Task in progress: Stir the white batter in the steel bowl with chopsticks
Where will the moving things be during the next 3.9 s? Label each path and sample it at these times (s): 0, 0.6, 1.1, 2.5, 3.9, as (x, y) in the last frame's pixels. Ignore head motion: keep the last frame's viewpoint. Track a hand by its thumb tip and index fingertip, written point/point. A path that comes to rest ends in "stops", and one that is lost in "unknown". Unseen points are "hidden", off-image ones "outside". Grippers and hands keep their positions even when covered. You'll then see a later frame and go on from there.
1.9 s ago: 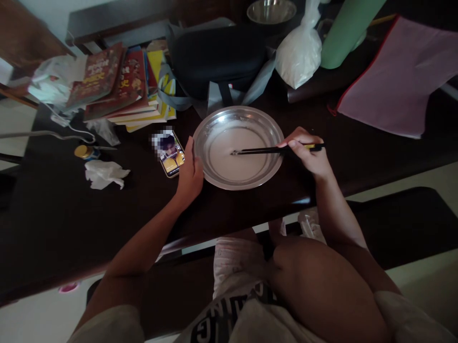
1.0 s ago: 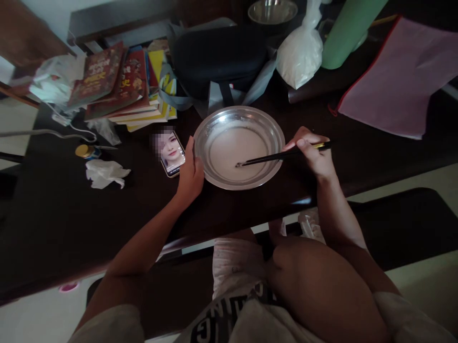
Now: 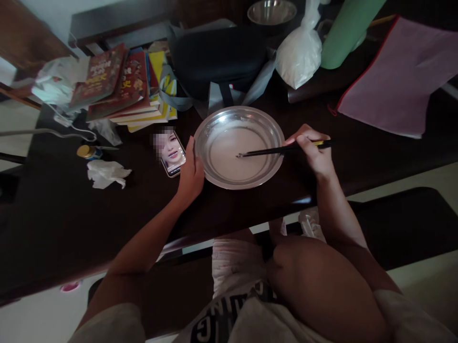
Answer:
right hand: (293, 139)/(283, 147) (288, 144)/(279, 152) (295, 138)/(284, 145) (293, 140)/(282, 146) (297, 136)/(286, 137)

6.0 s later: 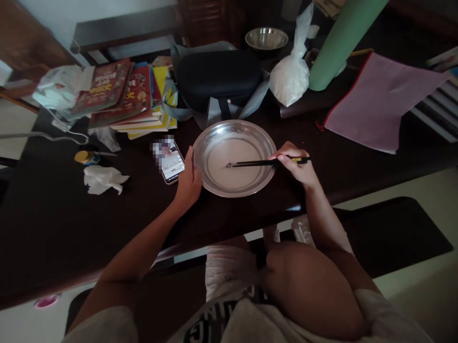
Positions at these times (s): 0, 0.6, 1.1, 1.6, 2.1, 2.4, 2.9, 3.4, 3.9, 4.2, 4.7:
pair of black chopsticks with gold bands: (269, 162) (278, 163) (270, 165) (273, 160) (278, 164) (274, 160) (277, 165) (271, 164) (276, 159) (272, 160) (278, 161)

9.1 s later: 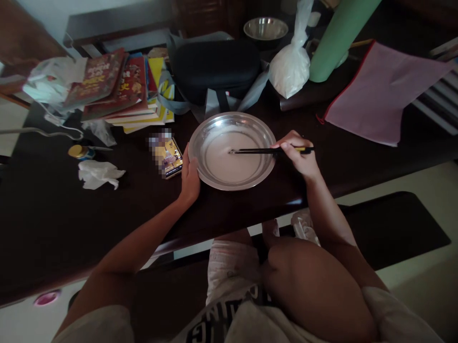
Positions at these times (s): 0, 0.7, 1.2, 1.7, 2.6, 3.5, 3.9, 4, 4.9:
pair of black chopsticks with gold bands: (272, 151) (275, 157) (271, 153) (263, 143) (275, 138) (275, 142) (279, 134) (267, 140) (271, 132)
left hand: (195, 155)/(194, 143) (196, 155)/(202, 151) (196, 155)/(202, 151) unknown
right hand: (284, 144)/(275, 150) (279, 148)/(273, 155) (278, 147)/(272, 154) (272, 132)/(266, 144) (287, 120)/(275, 136) (283, 119)/(273, 132) (286, 112)/(279, 131) (274, 127)/(270, 137) (277, 106)/(283, 105)

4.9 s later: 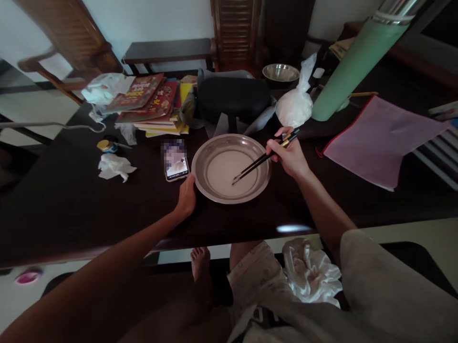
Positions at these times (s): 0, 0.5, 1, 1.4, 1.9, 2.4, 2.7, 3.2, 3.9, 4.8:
right hand: (272, 138)/(280, 137) (274, 141)/(272, 147) (280, 143)/(273, 151) (282, 141)/(275, 148) (281, 143)/(273, 154) (273, 149)/(266, 159) stops

